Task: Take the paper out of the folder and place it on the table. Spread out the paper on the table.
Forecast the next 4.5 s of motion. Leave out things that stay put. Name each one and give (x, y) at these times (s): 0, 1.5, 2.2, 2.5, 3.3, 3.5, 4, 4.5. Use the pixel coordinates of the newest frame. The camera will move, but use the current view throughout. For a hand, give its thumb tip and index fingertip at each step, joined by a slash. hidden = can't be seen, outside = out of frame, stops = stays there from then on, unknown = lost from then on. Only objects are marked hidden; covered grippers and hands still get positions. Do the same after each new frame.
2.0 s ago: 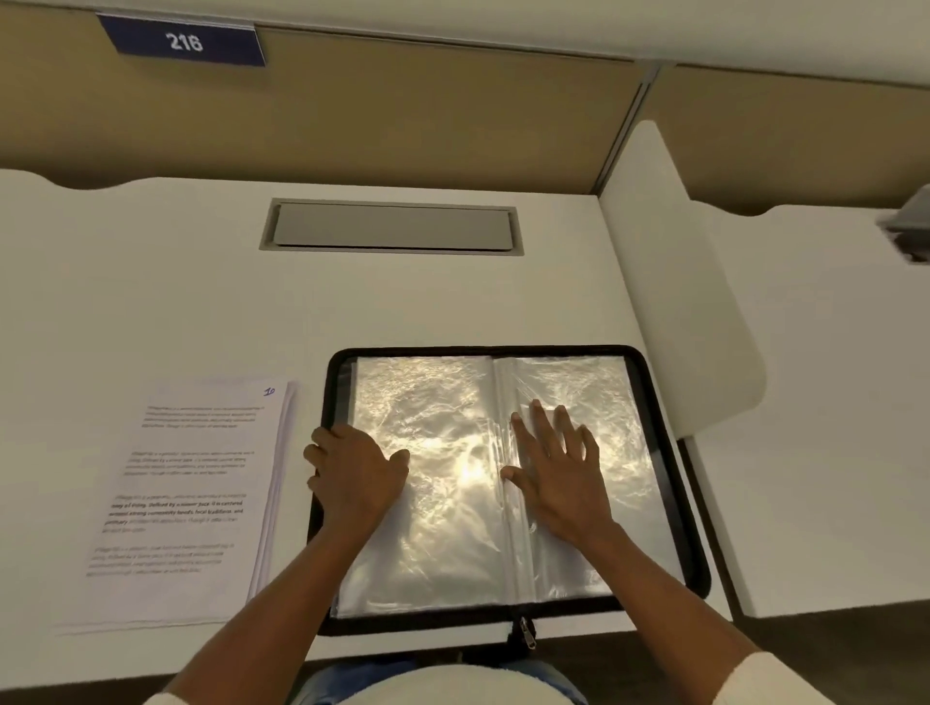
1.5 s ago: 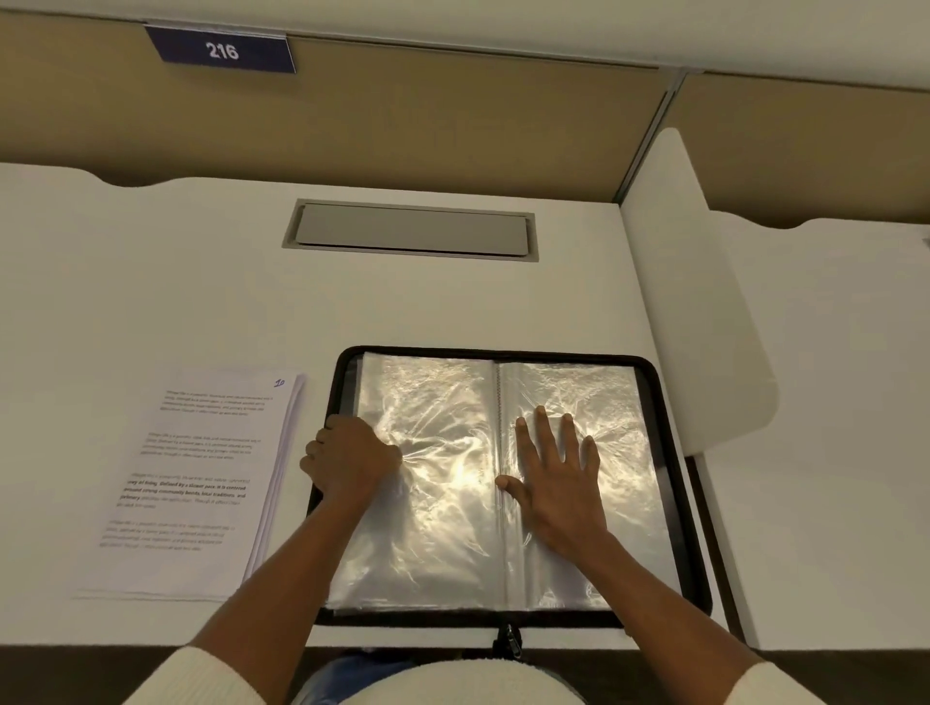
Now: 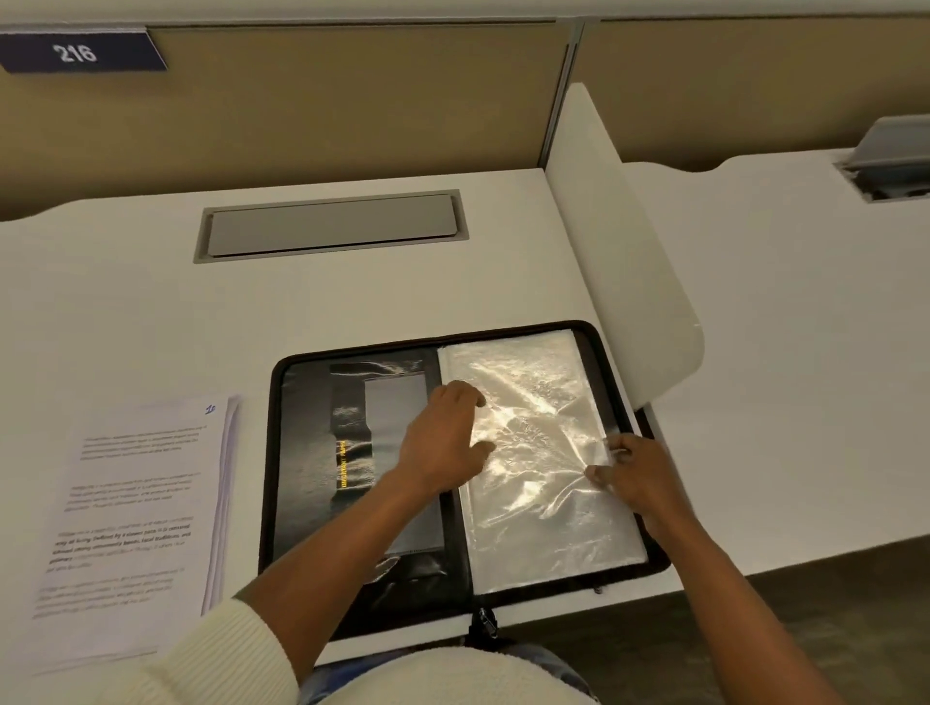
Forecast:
stack of printed papers: (134, 526) (134, 526) (134, 526) (134, 526) (146, 521) (151, 519) (143, 513) (135, 513)
left hand: (499, 439)/(486, 399) (484, 464)/(458, 402) (159, 509)/(144, 526) (75, 524)/(12, 537) (114, 487)/(32, 517) (119, 482)/(40, 513) (107, 476)/(53, 503) (67, 502)/(85, 490)
right hand: (586, 476)/(600, 458) (536, 455)/(543, 419) (269, 524)/(279, 487) (184, 515)/(234, 471) (173, 491)/(184, 481) (178, 493)/(194, 479) (183, 494)/(209, 473) (175, 493)/(204, 478)

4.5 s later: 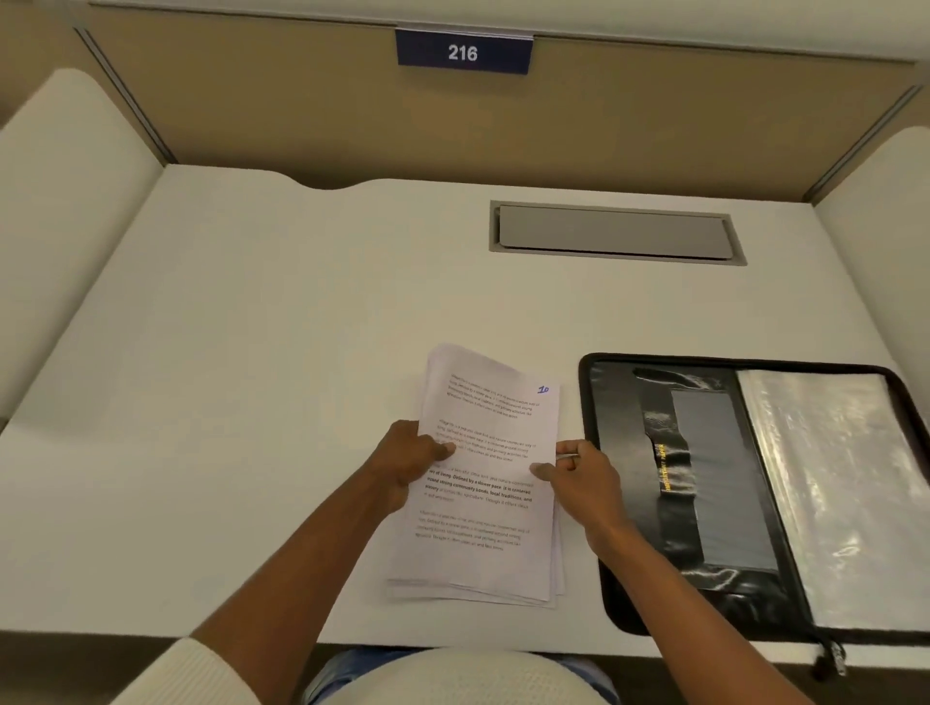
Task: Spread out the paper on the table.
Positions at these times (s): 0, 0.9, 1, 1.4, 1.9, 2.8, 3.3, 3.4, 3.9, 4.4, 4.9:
stack of printed papers: (482, 472) (487, 384) (486, 387) (483, 360) (489, 365) (486, 456) (486, 460) (486, 460) (475, 457) stops
left hand: (453, 452)/(455, 444) (435, 393)/(420, 348) (430, 393)/(422, 353) (428, 381)/(410, 343) (428, 392)/(424, 361) (435, 467)/(418, 439) (526, 426)/(506, 422) (545, 400)/(512, 415) (533, 389)/(522, 413) (511, 393)/(515, 414) (497, 395)/(503, 419)
right hand: (531, 463)/(552, 454) (535, 407)/(545, 363) (535, 402)/(540, 364) (520, 384)/(532, 337) (517, 397)/(535, 354) (516, 461)/(533, 442) (515, 463)/(556, 416) (517, 460)/(555, 413) (505, 456)/(543, 416) (531, 425)/(553, 406) (542, 436)/(559, 410)

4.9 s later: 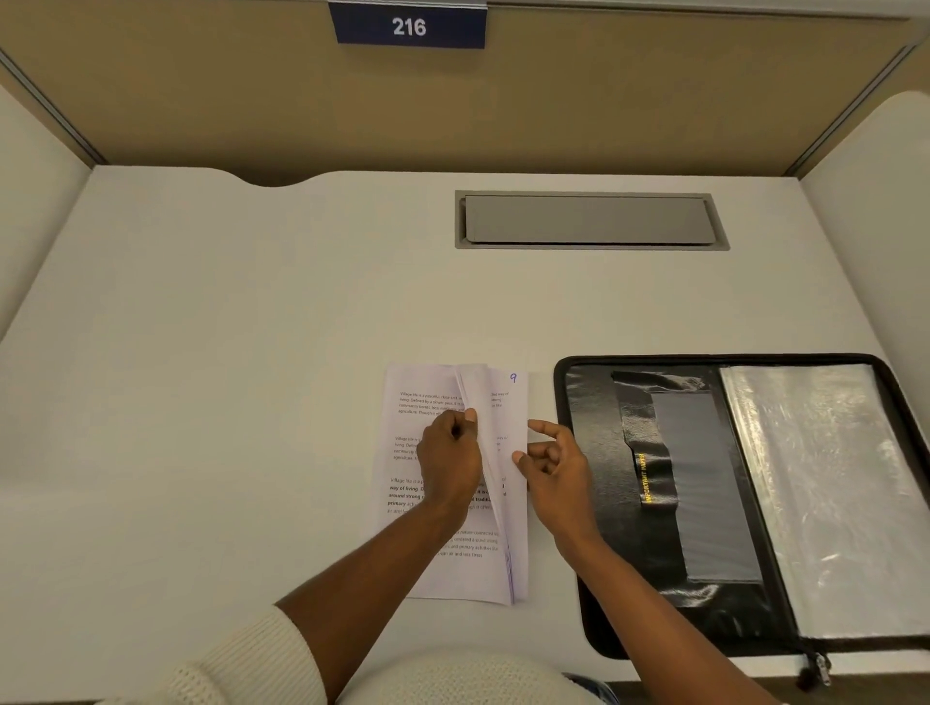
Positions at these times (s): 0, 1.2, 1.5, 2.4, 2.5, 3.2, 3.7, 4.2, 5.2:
stack of printed papers: (449, 480) (450, 478) (449, 478) (452, 478) (452, 479) (441, 480) (448, 476) (497, 408) (497, 408)
printed sheet numbered 1: hidden hidden hidden (508, 448) (507, 448) (513, 481) (594, 433) (511, 449) (211, 436)
left hand: (465, 413)/(471, 440) (469, 404)/(480, 431) (506, 409)/(489, 427) (485, 426)/(484, 429) (483, 425)/(483, 428) (469, 425)/(469, 438) (485, 424)/(477, 442) (422, 397)/(448, 431) (167, 404)/(182, 414)
right hand: (515, 453)/(532, 424) (525, 448)/(518, 459) (517, 444)/(513, 455) (520, 443)/(520, 450) (509, 442)/(526, 446) (546, 440)/(550, 449) (673, 389)/(669, 405) (622, 385)/(620, 402) (352, 418)/(357, 408)

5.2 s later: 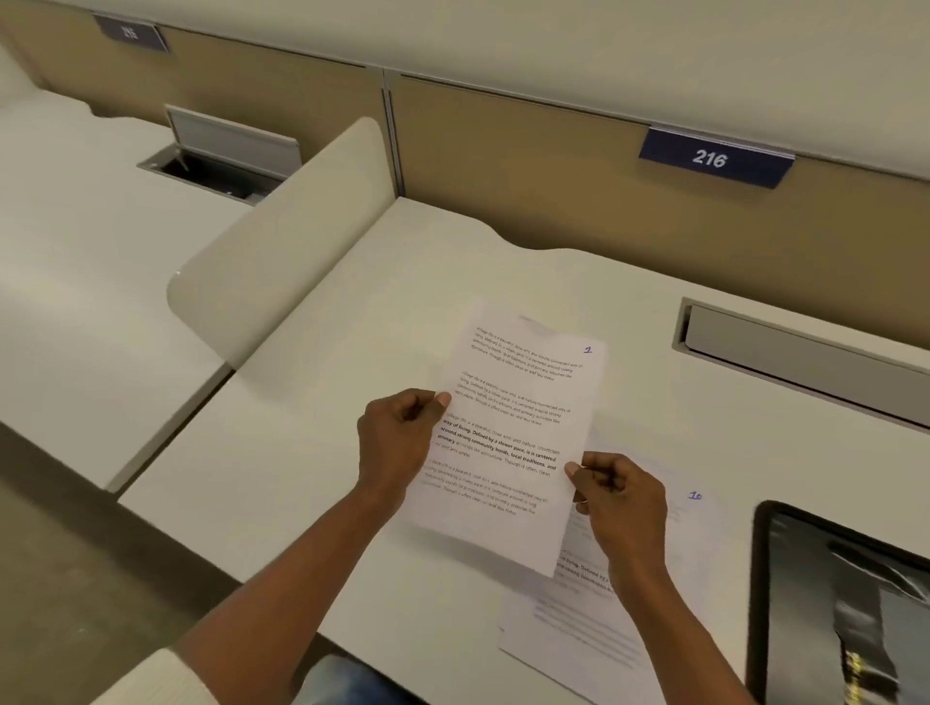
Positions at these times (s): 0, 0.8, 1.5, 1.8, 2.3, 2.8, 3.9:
printed sheet numbered 1: (506, 436) (407, 273) (408, 253) (413, 250) (406, 248) stops
left hand: (444, 393)/(449, 405) (365, 251)/(361, 258) (371, 238)/(364, 224) (388, 245)/(369, 241) (377, 244)/(368, 238) (381, 246)/(369, 237) (505, 422)/(491, 419)
right hand: (570, 467)/(578, 460) (443, 294)/(448, 293) (434, 266)/(450, 258) (422, 272)/(442, 262) (412, 273)/(436, 262) (411, 273)/(435, 263) (538, 468)/(552, 452)

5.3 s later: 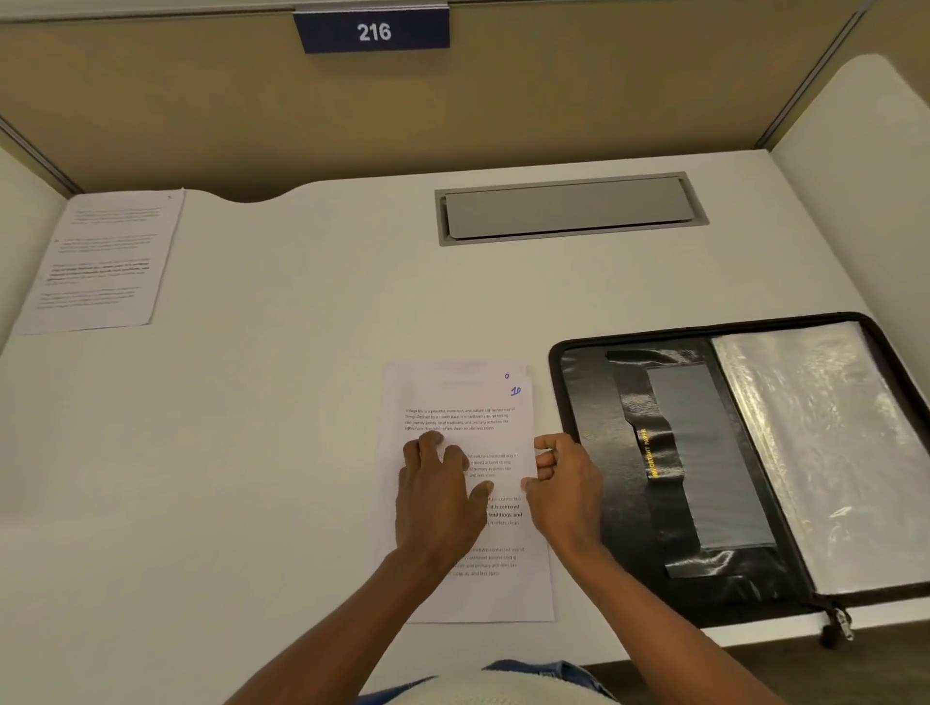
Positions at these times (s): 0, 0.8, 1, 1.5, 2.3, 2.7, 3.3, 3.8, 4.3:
stack of printed papers: (468, 491) (457, 483) stops
left hand: (489, 478)/(465, 462) (475, 412)/(467, 417) (484, 402)/(475, 407) (485, 416)/(475, 420) (483, 409)/(474, 423) (480, 409)/(473, 423) (493, 389)/(486, 411) (483, 397)/(477, 412) (481, 406)/(459, 397)
right hand: (521, 479)/(534, 454) (513, 439)/(523, 431) (514, 422)/(540, 413) (505, 430)/(529, 413) (511, 423)/(530, 407) (510, 421)/(517, 404) (506, 424)/(509, 412) (500, 423)/(509, 420) (507, 426)/(524, 444)

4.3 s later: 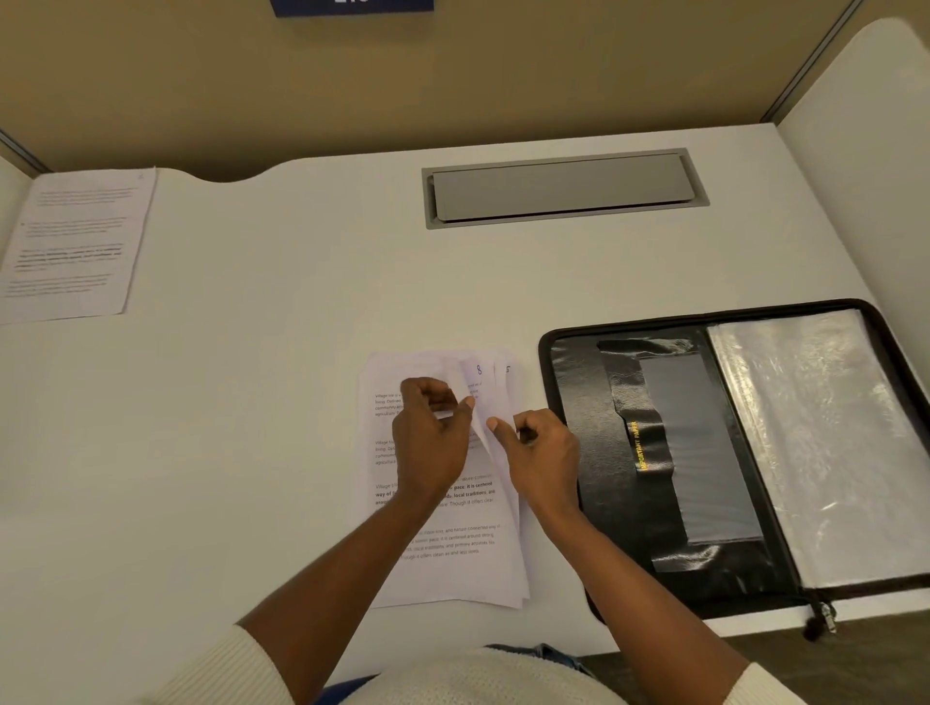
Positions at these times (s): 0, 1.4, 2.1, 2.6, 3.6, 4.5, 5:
stack of printed papers: (442, 474) (436, 472) (433, 470) (437, 474) (435, 475) (444, 472) (430, 505)
printed sheet numbered 2: hidden hidden hidden (496, 406) (492, 454) (641, 398) (547, 404)
left hand: (467, 400)/(443, 391) (512, 393)/(456, 370) (472, 404)/(477, 390) (471, 394)/(467, 401) (451, 388)/(449, 395) (504, 384)/(476, 392) (445, 363)/(442, 400)
right hand: (494, 420)/(510, 439) (471, 446)/(529, 390) (493, 430)/(512, 412) (494, 434)/(496, 425) (514, 412)/(522, 411) (743, 344)/(737, 349) (630, 347)/(630, 360)

